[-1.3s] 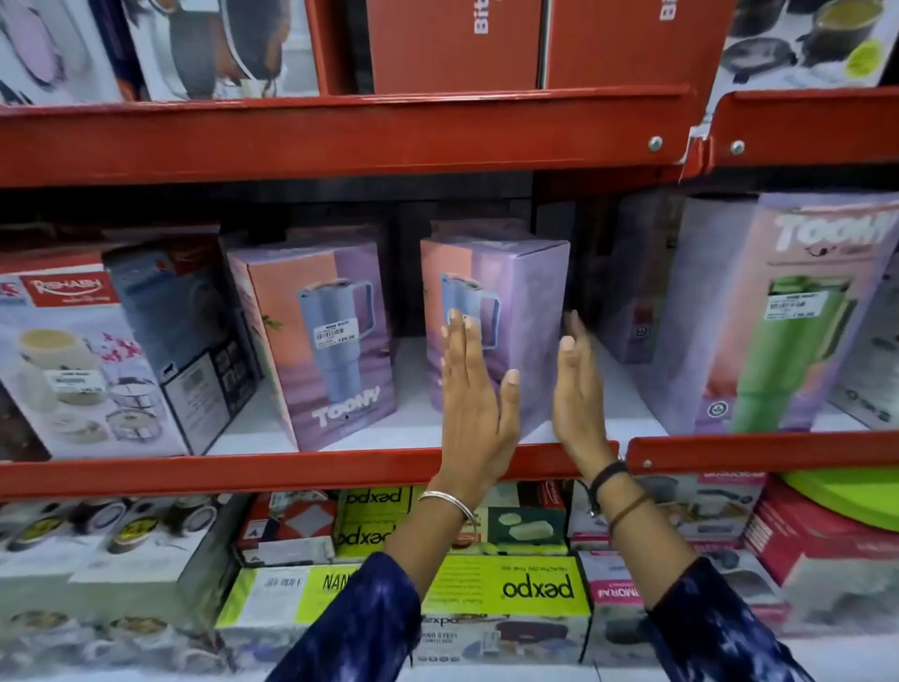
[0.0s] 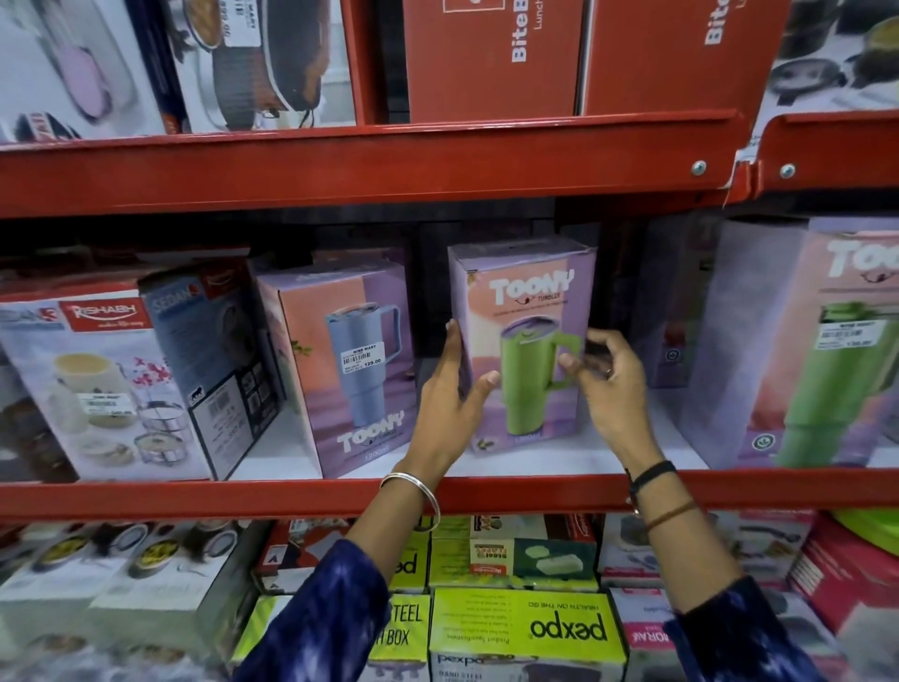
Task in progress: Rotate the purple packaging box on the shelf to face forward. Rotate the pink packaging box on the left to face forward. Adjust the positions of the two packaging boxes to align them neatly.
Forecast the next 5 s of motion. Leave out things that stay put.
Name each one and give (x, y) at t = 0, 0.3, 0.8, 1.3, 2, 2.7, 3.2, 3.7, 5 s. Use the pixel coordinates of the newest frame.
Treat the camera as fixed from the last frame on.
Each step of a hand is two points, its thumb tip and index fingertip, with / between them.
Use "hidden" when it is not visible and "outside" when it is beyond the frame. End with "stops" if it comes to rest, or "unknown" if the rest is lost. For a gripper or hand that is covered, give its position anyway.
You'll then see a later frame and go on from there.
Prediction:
pink and purple Toony tumbler box: (344, 366) (344, 366) (344, 366) (344, 366) (319, 351) (331, 346) (330, 361) (320, 363) (321, 380)
left hand: (493, 370)/(450, 314) (476, 374)/(458, 317) (425, 403)/(417, 348) (262, 369)/(252, 334) (236, 343)/(283, 323) (176, 334)/(263, 312) (192, 358)/(267, 329) (207, 376)/(266, 340) (401, 396)/(437, 362)
right hand: (557, 359)/(571, 340) (555, 370)/(570, 357) (509, 384)/(524, 360) (293, 412)/(348, 356) (274, 399)/(373, 339) (334, 391)/(399, 322) (374, 396)/(398, 346) (392, 374)/(399, 367) (604, 394)/(575, 369)

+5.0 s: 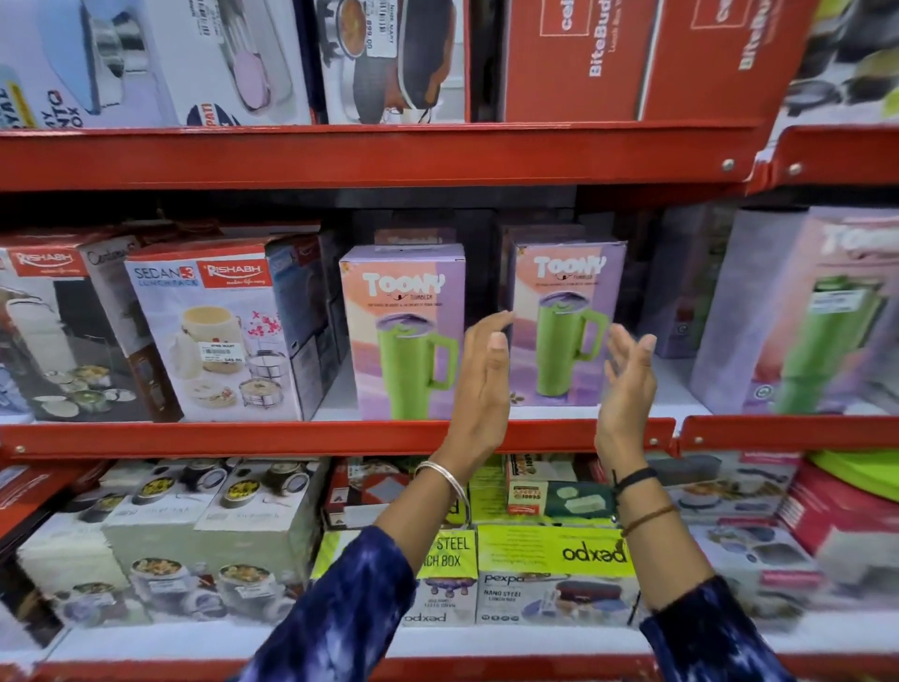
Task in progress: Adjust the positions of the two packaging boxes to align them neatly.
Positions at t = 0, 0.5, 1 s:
left hand: (499, 336)/(516, 315) (508, 320)/(511, 300) (528, 338)/(523, 314)
right hand: (645, 344)/(615, 328) (645, 332)/(609, 330) (679, 350)/(630, 350)

